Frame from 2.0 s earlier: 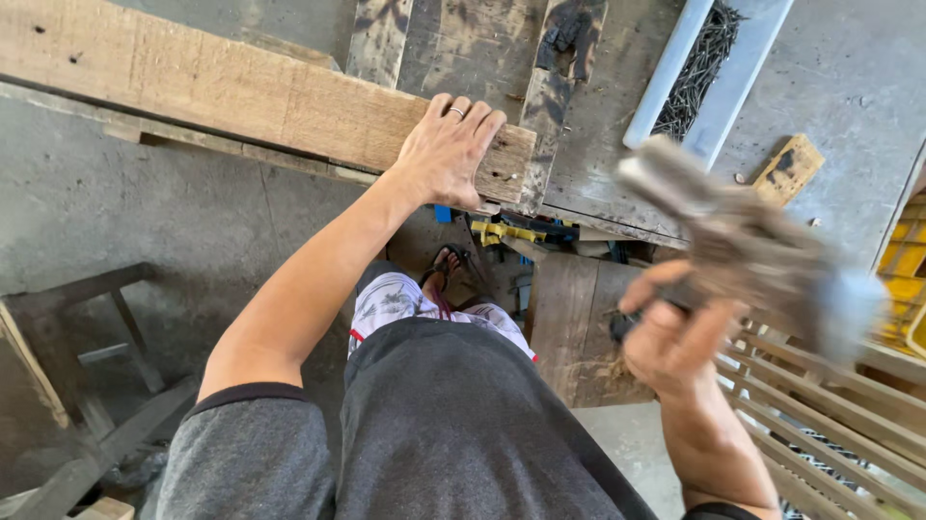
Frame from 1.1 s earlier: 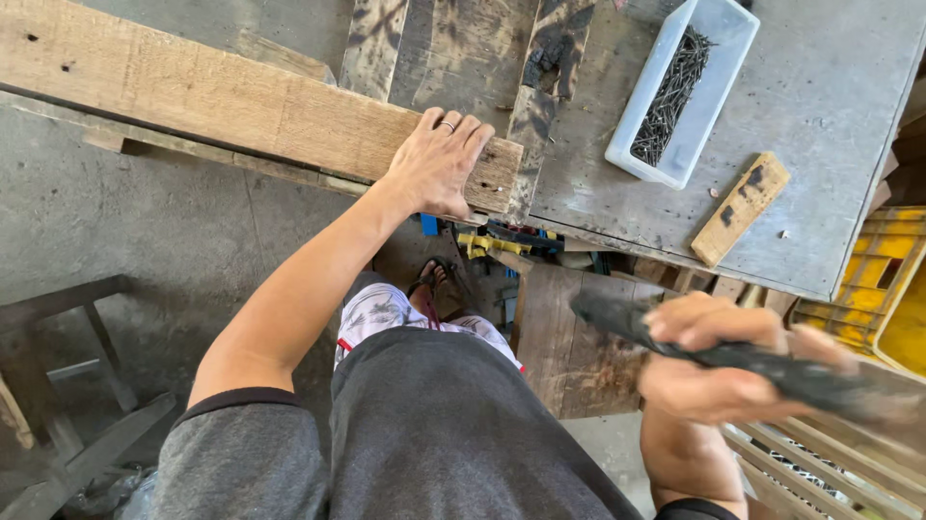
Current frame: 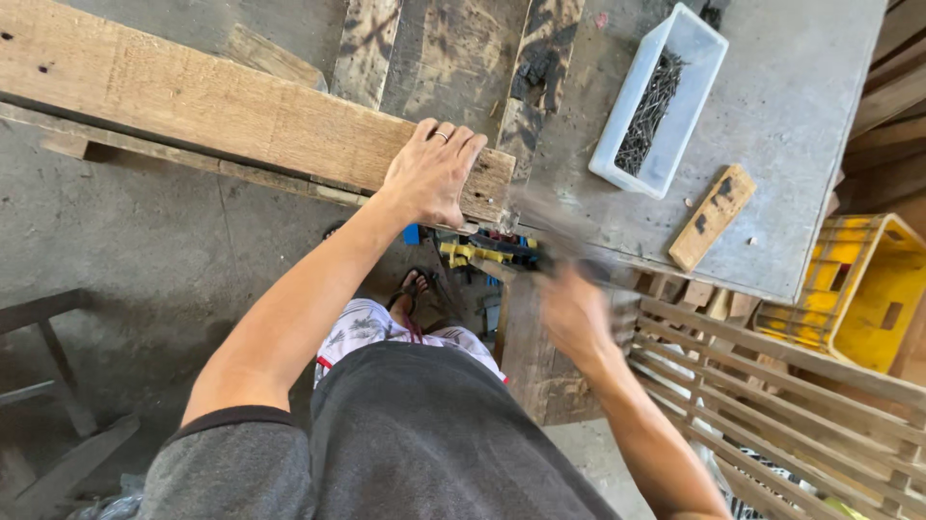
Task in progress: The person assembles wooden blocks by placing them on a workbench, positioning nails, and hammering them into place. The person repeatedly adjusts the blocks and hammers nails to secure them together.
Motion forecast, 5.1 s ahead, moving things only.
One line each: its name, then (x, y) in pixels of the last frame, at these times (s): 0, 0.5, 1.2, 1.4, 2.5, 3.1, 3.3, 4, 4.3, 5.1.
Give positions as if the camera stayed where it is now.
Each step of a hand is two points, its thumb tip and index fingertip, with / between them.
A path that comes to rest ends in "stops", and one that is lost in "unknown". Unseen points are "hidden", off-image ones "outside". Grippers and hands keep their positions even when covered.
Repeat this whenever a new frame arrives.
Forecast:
claw hammer with black grip: (572, 253) (543, 261) (564, 226) (561, 199) (497, 183) stops
light wooden plank with nail holes: (231, 110) (228, 110) (227, 118) (252, 127) (197, 81) (204, 75) (198, 70) (185, 82) (160, 80) (146, 70)
short wooden block: (275, 61) (275, 61) (275, 61) (275, 61) (275, 61) (269, 34) (276, 41) outside outside hidden
left hand: (458, 226)/(478, 135) (453, 235)/(475, 142) (452, 232)/(474, 126) (398, 252)/(363, 208) (244, 135)/(205, 49) (257, 102)/(235, 50) (243, 92)/(232, 56) (244, 163)/(213, 99) (69, 79)/outside (70, 66)/outside
right hand: (533, 261)/(547, 249) (536, 266)/(552, 260) (548, 224)/(563, 220) (585, 179)/(588, 171) (607, 124)/(620, 116) (615, 89)/(629, 84) (593, 107)/(605, 99) (612, 91)/(620, 93) (463, 100)/(508, 38) (337, 171)/(313, 72)

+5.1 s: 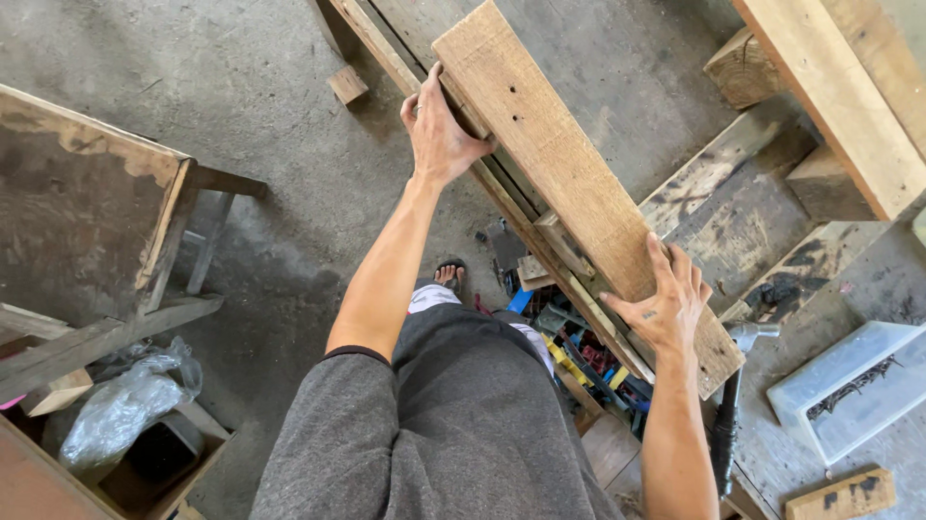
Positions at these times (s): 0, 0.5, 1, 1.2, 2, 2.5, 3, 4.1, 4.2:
light wooden plank with nail holes: (582, 195) (573, 196) (553, 199) (567, 212) (542, 195) (536, 195) (550, 203) (566, 177) (562, 174)
left hand: (500, 137)/(438, 50) (498, 119)/(427, 31) (444, 76)/(426, 39) (433, 50)/(429, 37) (404, 49)/(403, 25) (410, 36)/(396, 13) (445, 41)/(425, 19) (445, 58)/(440, 51) (441, 54)/(436, 47)
right hand: (605, 302)/(650, 236) (598, 312)/(651, 245) (581, 312)/(636, 246) (585, 308)/(634, 245) (717, 315)/(753, 287) (755, 395)/(765, 393) (812, 383)/(818, 380) (712, 193)/(735, 177) (639, 157)/(657, 140)

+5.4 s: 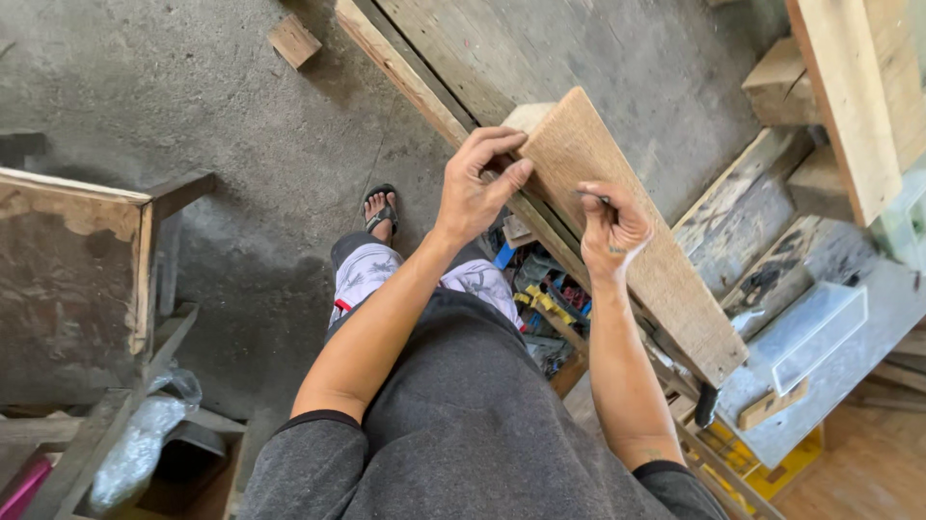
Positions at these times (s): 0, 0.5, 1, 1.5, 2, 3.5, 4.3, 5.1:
claw hammer with black grip: (710, 390) (710, 390) (710, 390) (710, 390) (714, 364) (633, 277) (626, 272) (622, 300)
light wooden plank with nail holes: (634, 238) (635, 260) (635, 260) (635, 260) (635, 260) (635, 260) (643, 252) (635, 250)
short wooden block: (530, 121) (525, 138) hidden hidden hidden hidden (538, 145) (568, 157)
left hand: (528, 166)/(521, 141) (561, 204)/(584, 169) (551, 198)/(585, 163) (567, 190)/(569, 179) (512, 176)/(522, 168) (575, 192)/(586, 182) (553, 156)/(530, 130) (532, 162)/(519, 142)
right hand: (585, 194)/(592, 190) (581, 189)/(582, 186) (562, 190)/(575, 183) (707, 314)/(717, 288) (708, 374)/(731, 375) (622, 296)/(619, 299) (607, 285)/(613, 296) (604, 324)/(605, 314)

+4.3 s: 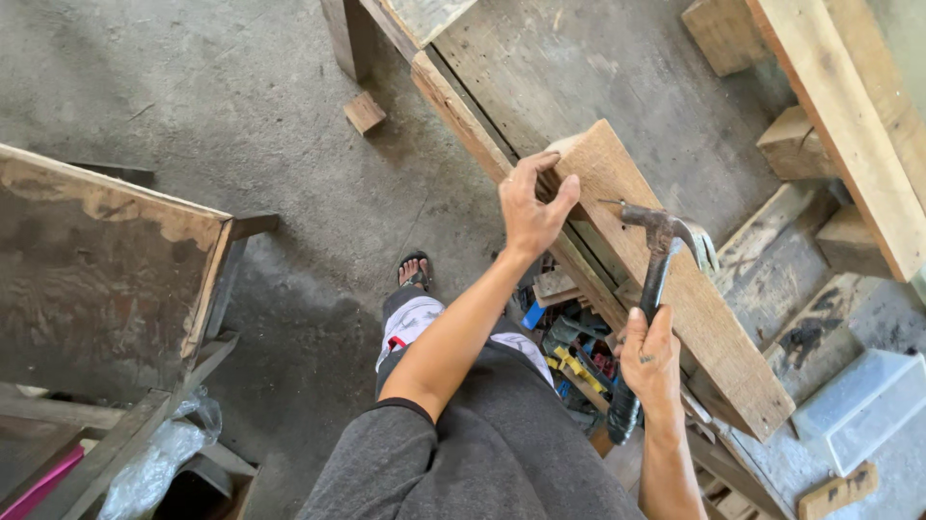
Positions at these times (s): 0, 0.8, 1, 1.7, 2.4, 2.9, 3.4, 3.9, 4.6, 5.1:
claw hammer with black grip: (651, 296) (647, 318) (719, 343) outside (610, 295) (627, 299) (618, 295) (618, 282) (700, 348) (712, 355)
light wooden plank with nail holes: (668, 282) (661, 282) (662, 281) (660, 276) (673, 284) (676, 283) (674, 285) (672, 281) (644, 275) (671, 294)
short wooden block: (561, 150) (551, 169) stops
left hand: (577, 176)/(556, 153) (558, 183)/(546, 166) (556, 184)/(545, 168) (563, 185)/(550, 171) (568, 182)/(552, 163) (572, 182)/(555, 163) (572, 178)/(555, 163) (571, 181)/(553, 165) (536, 165)/(521, 150) (628, 325)/(625, 274)
right hand: (632, 309)/(639, 324) (628, 340)/(630, 334) (681, 365)/(677, 347) outside/(838, 494) (591, 307)/(599, 310) (609, 305)/(618, 303) (601, 303)/(611, 308) (605, 294)/(614, 305) (674, 342)/(697, 335) (697, 378)/(728, 358)

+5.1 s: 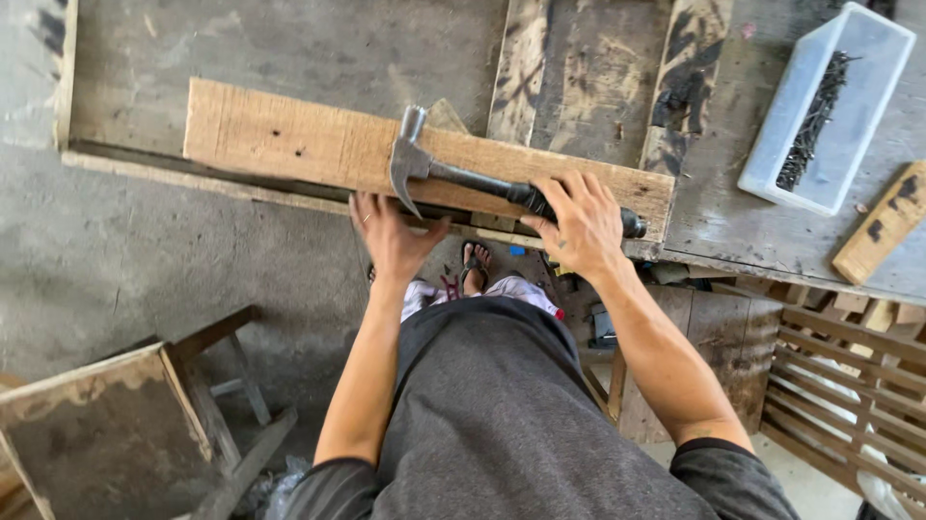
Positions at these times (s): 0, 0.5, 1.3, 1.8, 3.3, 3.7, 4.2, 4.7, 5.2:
claw hammer with black grip: (509, 191) (551, 181) (550, 185) (551, 183) (543, 188) stops
left hand: (445, 216)/(380, 176) (476, 203)/(393, 176) (448, 234)/(405, 193) (440, 211)/(409, 194) (397, 253)/(376, 177) (418, 259)/(391, 185) (428, 240)/(387, 176) (446, 230)/(396, 175) (483, 210)/(397, 174)
right hand: (523, 222)/(537, 179) (565, 212)/(579, 178) (561, 213)/(577, 178) (560, 216)/(575, 183) (428, 249)/(475, 198) (426, 245)/(474, 195) (474, 248)/(498, 222) (612, 257)/(654, 166) (632, 250)/(655, 168)

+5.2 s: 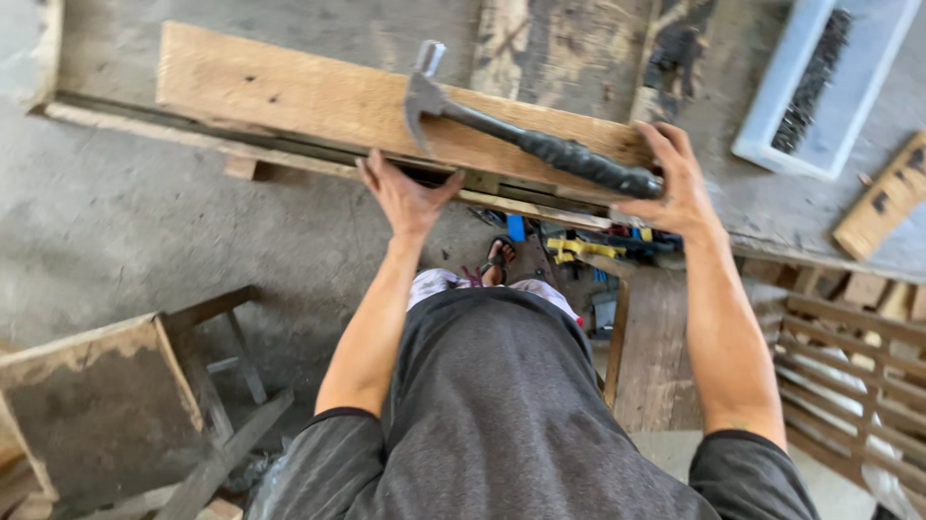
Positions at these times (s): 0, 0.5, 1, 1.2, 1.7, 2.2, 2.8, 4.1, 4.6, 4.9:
claw hammer with black grip: (524, 140) (524, 140) (524, 140) (524, 140) (524, 140) (524, 140) (524, 140) (524, 145) (505, 263) (462, 251)
light wooden plank with nail holes: (405, 116) (428, 117) (399, 117) (385, 116) (401, 114) stops
left hand: (465, 166)/(376, 124) (463, 166)/(381, 124) (454, 174)/(384, 128) (451, 177)/(376, 134) (446, 177)/(352, 136) (449, 243)/(431, 228) (479, 243)/(488, 226) (378, 173)/(378, 171) (378, 167)/(381, 165) (373, 167)/(377, 166)
right hand: (616, 210)/(640, 123) (621, 206)/(647, 119) (610, 212)/(641, 122) (621, 220)/(664, 127) (782, 92)/(789, 83) (833, 90)/(852, 73) (525, 221)/(528, 168) (464, 155)/(482, 109) (479, 258)/(490, 234) (429, 252)/(434, 229)

